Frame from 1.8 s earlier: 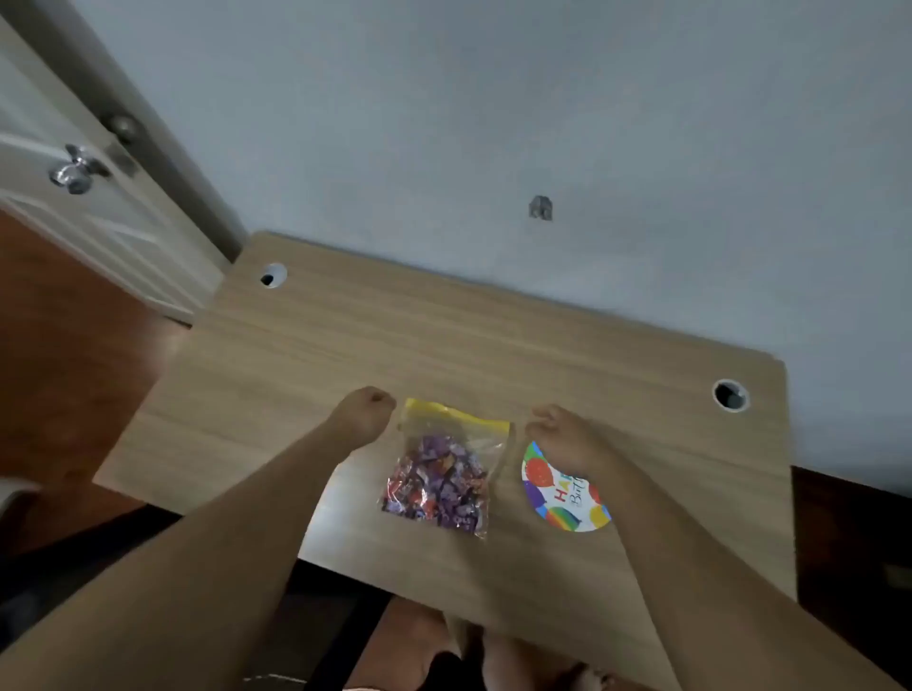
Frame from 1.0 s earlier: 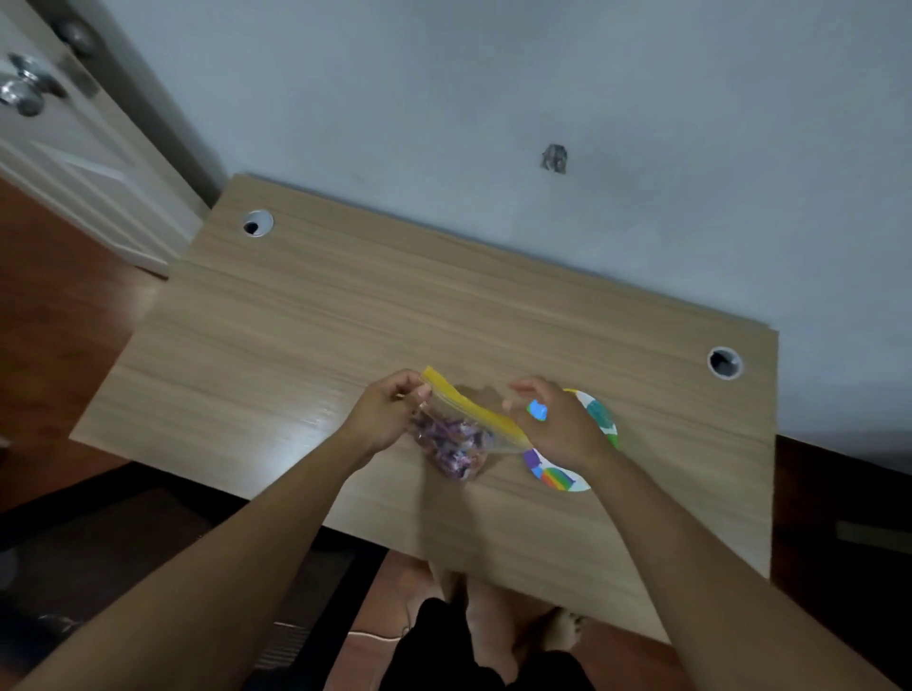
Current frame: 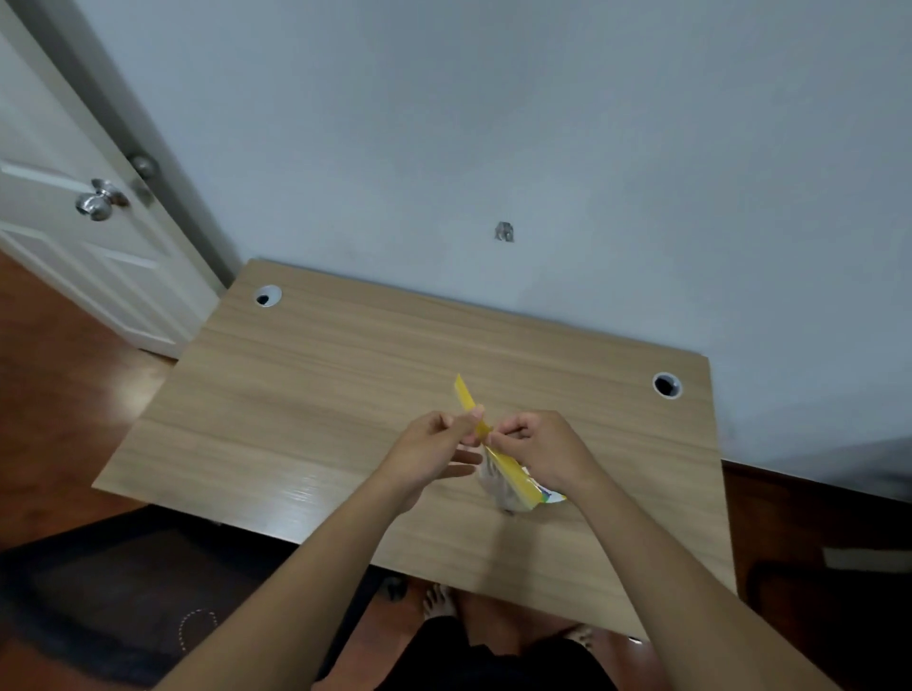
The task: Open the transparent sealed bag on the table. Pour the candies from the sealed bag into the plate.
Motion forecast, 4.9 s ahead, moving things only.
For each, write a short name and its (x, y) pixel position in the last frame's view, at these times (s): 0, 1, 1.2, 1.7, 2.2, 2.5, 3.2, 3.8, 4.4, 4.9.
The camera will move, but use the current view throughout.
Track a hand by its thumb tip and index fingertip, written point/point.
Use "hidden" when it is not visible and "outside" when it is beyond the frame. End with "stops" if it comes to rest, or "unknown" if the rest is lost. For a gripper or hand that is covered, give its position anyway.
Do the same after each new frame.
clear zip bag with yellow seal: (500, 460) (508, 454) (507, 453) (540, 463) (565, 449) (566, 445) (554, 490) (549, 498) stops
pile of wrapped candies: (502, 484) (500, 479) (504, 460) (539, 457) (554, 471) (559, 481) (551, 516) (547, 513) (547, 499) (550, 483)
left hand: (480, 410)/(470, 431) (476, 432)/(489, 443) (466, 434)/(474, 448) (450, 457)/(456, 463) (517, 434)/(530, 449) (518, 428)/(529, 447) (535, 461)/(523, 459) (529, 478)/(528, 496) (520, 490)/(520, 499) (523, 483)/(520, 503)
right hand: (490, 439)/(493, 442) (537, 424)/(537, 427) (539, 419)/(545, 424) (555, 420)/(562, 420) (622, 395)/(601, 413) (634, 424)/(580, 439) (565, 487)/(560, 493) (555, 492)/(556, 501) (552, 502)/(553, 520) (555, 497)/(556, 509)

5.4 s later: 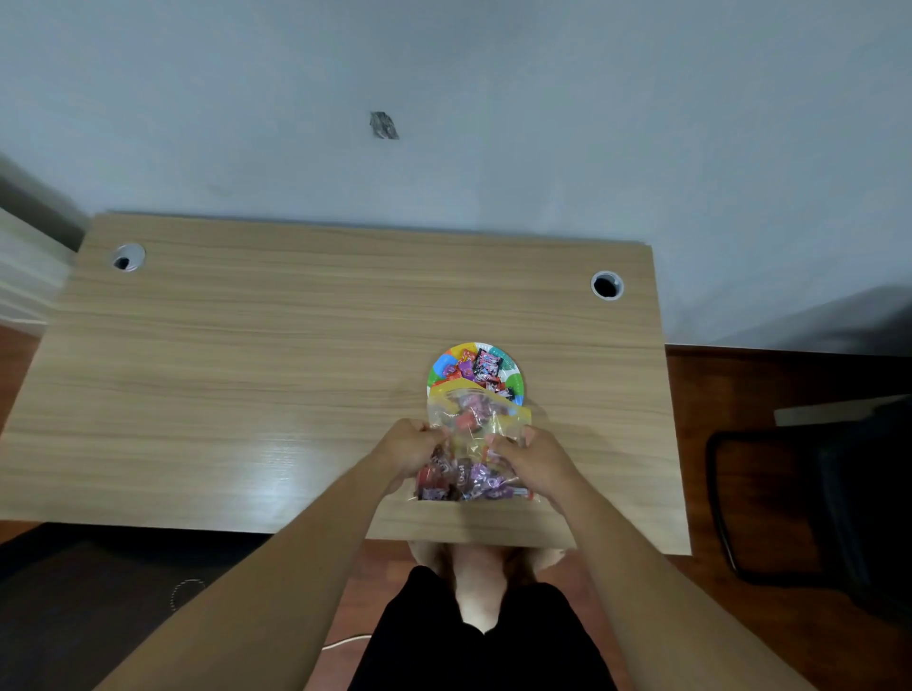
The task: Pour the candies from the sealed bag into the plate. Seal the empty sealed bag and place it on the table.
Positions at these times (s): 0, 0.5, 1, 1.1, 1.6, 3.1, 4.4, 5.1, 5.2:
clear zip bag with yellow seal: (476, 442) (471, 443) (473, 442) (472, 441) (472, 441) (465, 421) (401, 358) (379, 371) (378, 372)
left hand: (445, 431)/(443, 448) (438, 433)/(450, 436) (452, 427)/(454, 429) (461, 444)/(456, 432) (458, 469)/(445, 442) (423, 392)/(434, 403) (350, 340)/(343, 345) (323, 344)/(315, 357) (315, 348)/(311, 361)
right hand: (491, 443)/(502, 453) (490, 436)/(490, 445) (484, 456)/(491, 460) (483, 454)/(493, 458) (477, 472)/(485, 458) (496, 412)/(489, 439) (379, 364)/(388, 352) (320, 355)/(347, 348) (317, 360)/(347, 353)

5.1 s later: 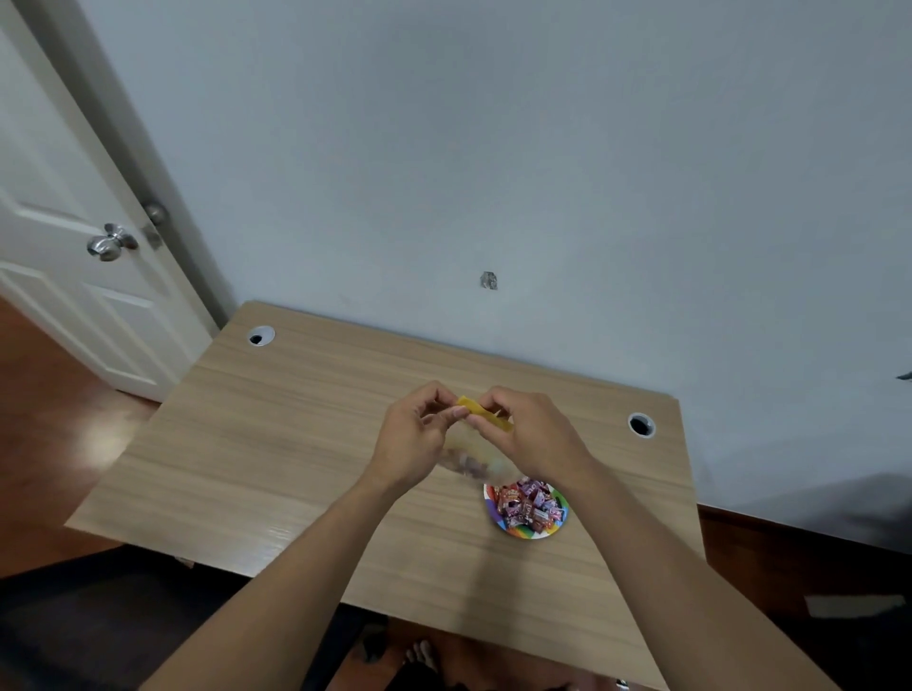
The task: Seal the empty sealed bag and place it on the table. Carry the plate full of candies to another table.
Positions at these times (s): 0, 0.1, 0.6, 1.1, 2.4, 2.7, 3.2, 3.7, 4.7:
clear zip bag with yellow seal: (476, 447) (475, 449) (459, 442) (450, 444) (402, 481) (410, 451) stops
colorful birthday paper plate: (526, 499) (526, 499) (526, 499) (526, 499) (526, 499) (526, 499) (526, 499) (525, 496) (585, 528)
pile of wrapped candies: (526, 502) (526, 502) (526, 502) (526, 502) (526, 502) (526, 502) (526, 502) (525, 495) (586, 528)
left hand: (464, 412)/(460, 419) (457, 414)/(455, 421) (424, 403)/(421, 411) (399, 405)/(400, 414) (340, 449)/(339, 439) (374, 423)/(376, 416) (464, 458)/(470, 456) (491, 481)/(489, 478) (540, 502)/(544, 499)
right hand: (468, 416)/(480, 418) (466, 419)/(479, 421) (485, 430)/(493, 431) (501, 446)/(511, 448) (459, 475)/(457, 471) (522, 472)/(517, 468) (591, 510)/(588, 512) (568, 512)/(566, 517) (640, 564)/(638, 570)

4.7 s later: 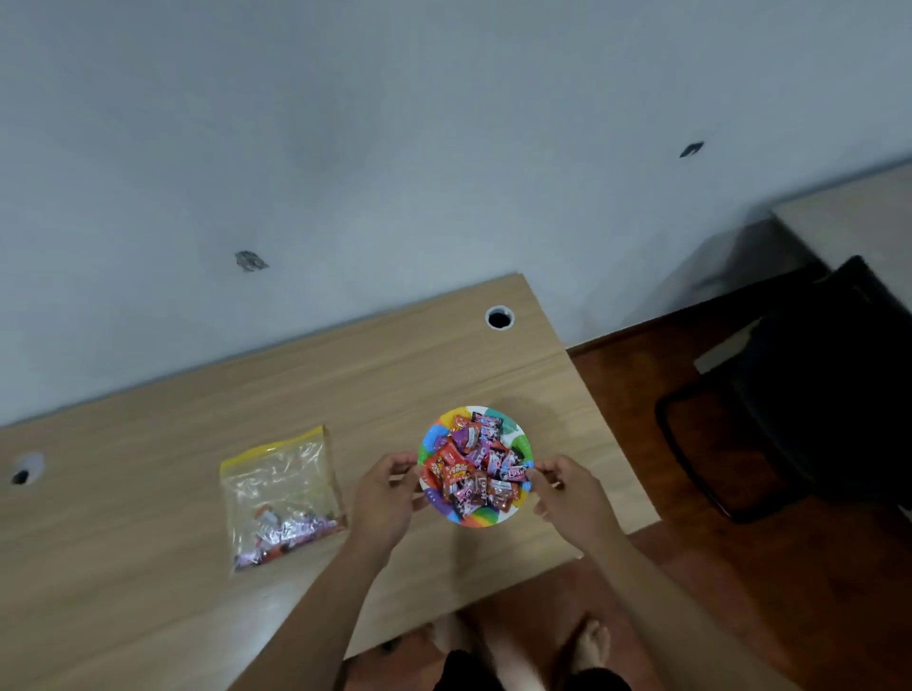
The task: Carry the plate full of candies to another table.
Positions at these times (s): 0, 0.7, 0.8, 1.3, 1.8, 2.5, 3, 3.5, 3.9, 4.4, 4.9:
colorful birthday paper plate: (475, 466) (782, 613) (859, 657) outside outside outside outside outside outside outside outside
pile of wrapped candies: (475, 466) (782, 613) (859, 658) outside outside outside outside outside outside outside outside
left hand: (418, 473)/(421, 468) (697, 582)/(706, 581) (766, 615)/(776, 614) outside outside outside outside outside outside outside outside
right hand: (532, 472)/(534, 476) (874, 652)/(869, 665) outside outside outside outside outside outside outside outside outside

